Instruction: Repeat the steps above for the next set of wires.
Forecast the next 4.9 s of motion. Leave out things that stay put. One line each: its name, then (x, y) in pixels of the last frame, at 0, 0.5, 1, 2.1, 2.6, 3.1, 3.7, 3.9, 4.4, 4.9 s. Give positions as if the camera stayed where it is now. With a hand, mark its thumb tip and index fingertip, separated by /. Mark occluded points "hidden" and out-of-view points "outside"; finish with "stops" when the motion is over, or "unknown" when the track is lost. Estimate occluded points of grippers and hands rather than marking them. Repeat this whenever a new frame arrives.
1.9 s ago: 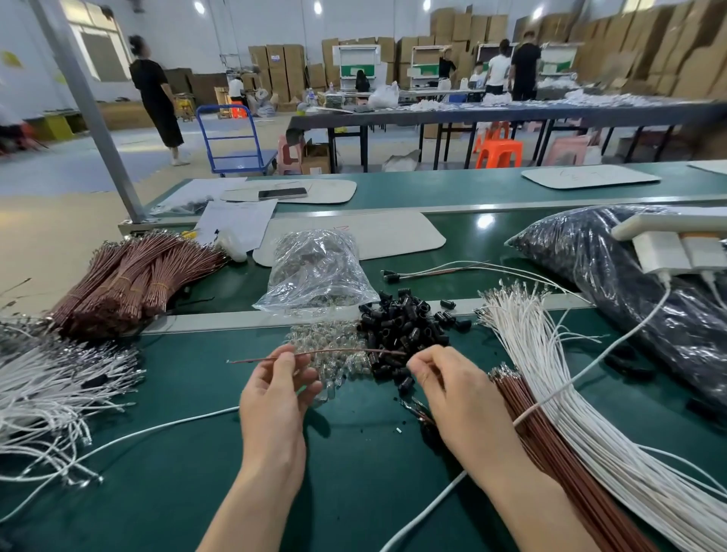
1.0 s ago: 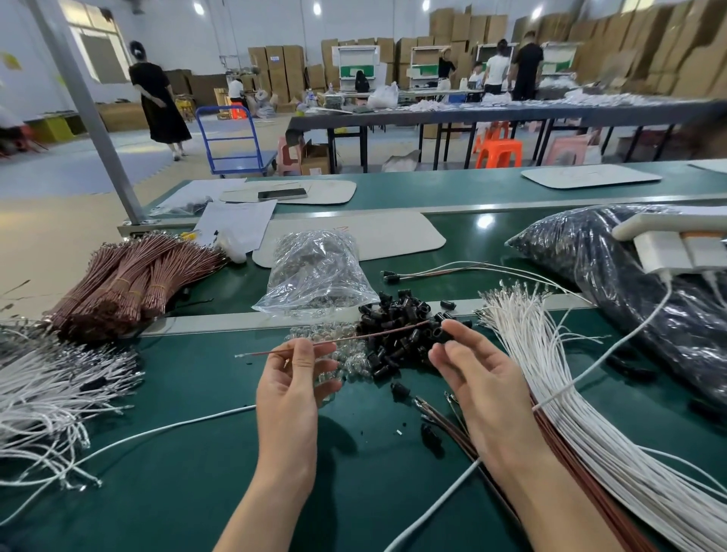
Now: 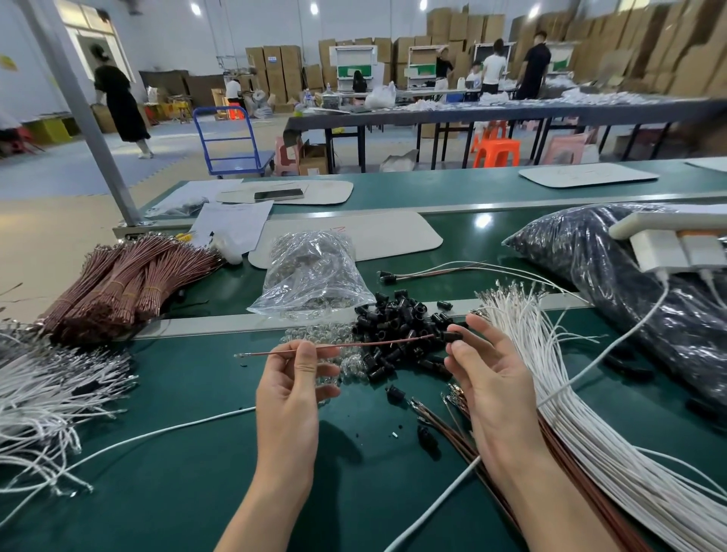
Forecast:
brown wire: (336, 345) (337, 346) (398, 351) (495, 303) (692, 287) (667, 311) (633, 309) (563, 308) (447, 312) (503, 319)
black plastic socket sleeve: (450, 336) (440, 342) (399, 354) (458, 342) (581, 326) (606, 331) (584, 324) (526, 331) (396, 369) (450, 341)
white wire: hidden hidden hidden hidden hidden hidden (500, 281) (451, 229) (338, 374) (297, 363)
left hand: (305, 344)/(313, 347) (311, 345)/(318, 346) (365, 365)/(365, 357) (362, 373)/(367, 361) (509, 338)/(499, 357) (525, 343)/(518, 360) (500, 185)/(503, 208) (365, 119)/(376, 133) (293, 344)/(305, 350) (292, 356)/(300, 347)
right hand: (452, 345)/(462, 317) (441, 348)/(453, 316) (408, 363)/(402, 330) (461, 343)/(453, 313) (584, 325)/(590, 296) (600, 334)/(608, 307) (588, 325)/(593, 296) (531, 333)/(524, 301) (401, 372)/(381, 346) (450, 344)/(446, 322)

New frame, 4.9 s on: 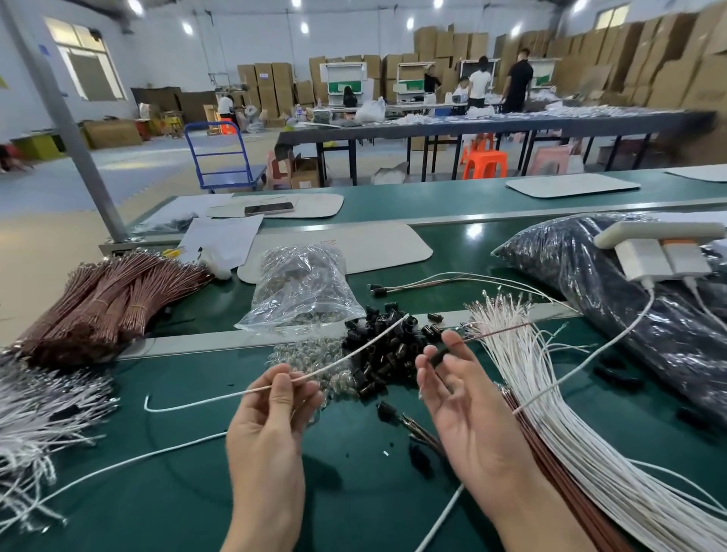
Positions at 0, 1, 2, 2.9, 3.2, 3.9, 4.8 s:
brown wire: (491, 333) (496, 353) (446, 367) (447, 364) (461, 362) (455, 368) (456, 368)
black plastic socket sleeve: (438, 356) (430, 356) (392, 377) (402, 372) (416, 366) (394, 382) (419, 385)
white wire: (284, 384) (287, 386) (321, 398) (376, 379) (426, 360) (480, 351) (479, 357)
left hand: (279, 376)/(287, 367) (292, 379)/(300, 370) (355, 392)/(358, 369) (327, 376)/(356, 369) (304, 374)/(314, 376) (361, 398)/(367, 392) (364, 397)/(375, 388)
right hand: (438, 360)/(434, 337) (436, 367)/(428, 332) (399, 388)/(385, 358) (408, 382)/(401, 340) (421, 376)/(417, 335) (402, 390)/(394, 346) (394, 395)/(393, 361)

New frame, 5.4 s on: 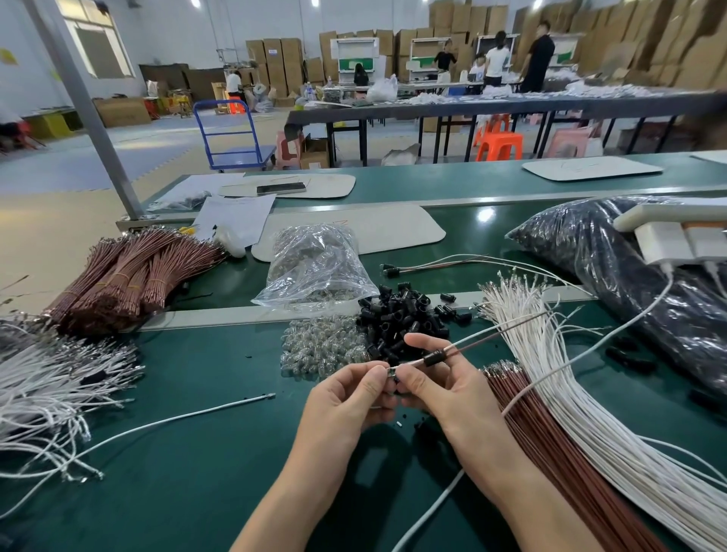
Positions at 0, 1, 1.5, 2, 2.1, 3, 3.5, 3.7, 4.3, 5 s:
brown wire: (471, 343) (476, 359) (476, 361) (473, 363) (473, 364) (472, 365) (486, 363) stops
black plastic socket sleeve: (434, 357) (434, 361) (428, 365) (423, 370) (422, 370) (423, 370) (439, 360) stops
white wire: (488, 329) (490, 340) (490, 343) (486, 344) (487, 345) (486, 345) (500, 345) stops
left hand: (384, 373)/(396, 371) (388, 372)/(399, 376) (383, 372)/(392, 383) (380, 380)/(386, 390) (380, 381)/(386, 391) (381, 376)/(389, 386) (333, 380)/(320, 366) (340, 380)/(331, 367) (368, 356)/(390, 367) (383, 367)/(384, 354)
right hand: (399, 369)/(404, 339) (404, 358)/(390, 365) (397, 367)/(389, 377) (392, 374)/(384, 383) (390, 376)/(385, 385) (391, 376)/(381, 379) (406, 361)/(395, 363) stops

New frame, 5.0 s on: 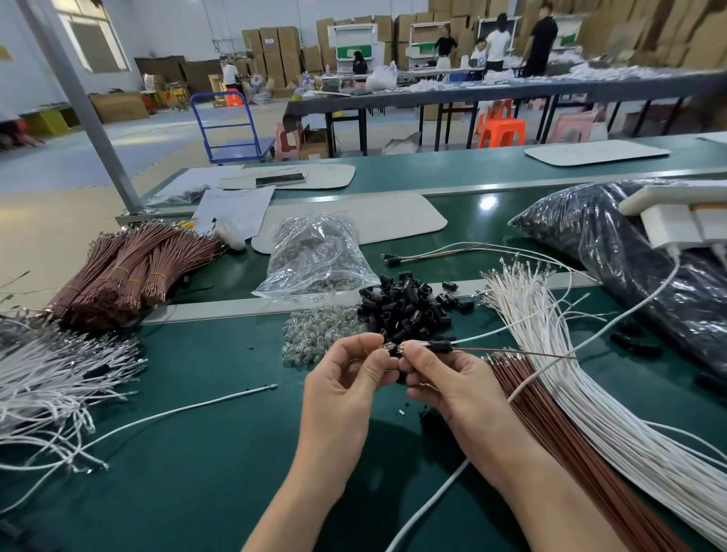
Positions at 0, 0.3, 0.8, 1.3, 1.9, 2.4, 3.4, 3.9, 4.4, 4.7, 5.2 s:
brown wire: (488, 349) (487, 351) (487, 351) (486, 350) (484, 350) (481, 351) (473, 342) (479, 344) (479, 341) (469, 333) (471, 329)
black plastic socket sleeve: (440, 346) (439, 347) (439, 347) (435, 351) (434, 352) (433, 354) (423, 344) (410, 354) (408, 359) (400, 350) (403, 349)
left hand: (384, 355)/(385, 342) (386, 356)/(386, 346) (386, 357)/(390, 348) (381, 363)/(387, 354) (392, 368)/(403, 352) (393, 370)/(404, 358) (392, 358)/(392, 353) (402, 368)/(402, 357) (402, 373)/(401, 361) (392, 361)/(390, 349) (392, 360)/(397, 348)
right hand: (410, 344)/(394, 350) (409, 345)/(393, 350) (410, 346)/(394, 349) (404, 352)/(391, 353) (404, 356)/(387, 358) (404, 349)/(386, 364) (434, 327)/(400, 331) (414, 342)/(394, 330) (412, 345)/(394, 336) (413, 346)/(390, 339) (417, 340)/(393, 341)

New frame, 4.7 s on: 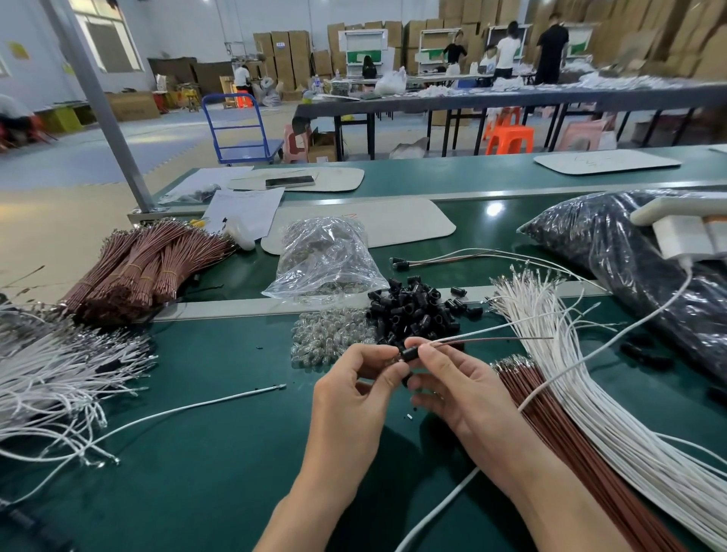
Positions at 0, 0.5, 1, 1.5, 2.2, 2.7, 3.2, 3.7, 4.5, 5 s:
brown wire: (479, 339) (482, 335) (481, 338) (476, 345) (472, 348) (473, 348) (466, 348) (473, 351) (468, 350) (361, 340)
black plastic socket sleeve: (410, 354) (413, 352) (407, 358) (403, 351) (379, 361) (375, 366) (374, 369) (376, 363) (383, 360) (251, 344)
white wire: (500, 327) (500, 329) (500, 330) (497, 334) (491, 341) (492, 341) (486, 340) (491, 344) (492, 338) (406, 342)
left hand: (401, 365)/(400, 353) (402, 363)/(407, 352) (403, 369)/(405, 353) (393, 360)/(393, 341) (394, 360)/(382, 362) (394, 361)/(380, 379) (388, 367)/(380, 383) (393, 361)/(377, 390) (368, 345)/(381, 384) (233, 331)/(251, 365)
right hand: (424, 350)/(400, 342) (428, 344)/(403, 345) (419, 350)/(398, 347) (427, 348)/(413, 338) (410, 356)/(400, 345) (411, 358)/(399, 357) (418, 360)/(402, 362) (421, 354)/(404, 353) (414, 344)/(397, 344) (436, 337)/(419, 330)

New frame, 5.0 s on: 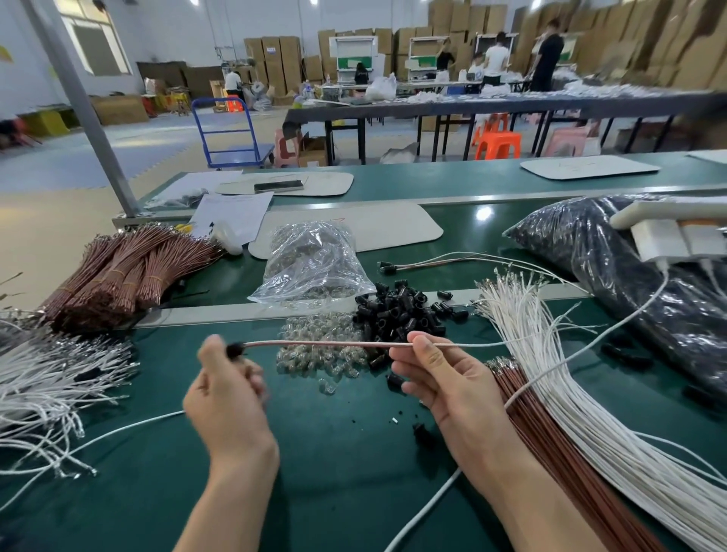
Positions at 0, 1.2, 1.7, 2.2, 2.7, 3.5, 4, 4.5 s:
brown wire: (346, 344) (461, 270) (447, 270) stops
black plastic socket sleeve: (234, 349) hidden (393, 271) stops
white wire: (392, 345) (508, 261) (500, 263) stops
brown wire: hidden hidden (485, 465) (407, 327) (318, 316) (288, 338) (292, 337) (301, 338)
black plastic socket sleeve: hidden hidden hidden hidden hidden hidden (427, 332) (406, 346)
left hand: (217, 336)/(235, 371) (428, 276)/(437, 272) (471, 419)/(489, 405) (365, 310)/(366, 310) (241, 311)/(247, 317) (290, 338)/(302, 332) (293, 336)/(305, 331) (302, 336)/(311, 330)
right hand: (420, 340)/(403, 333) (487, 247)/(471, 237) (469, 289)/(455, 275) (461, 301)/(444, 300) (392, 342)/(382, 343) (426, 329)/(425, 298) (411, 327)/(423, 325) (395, 351)/(394, 336)

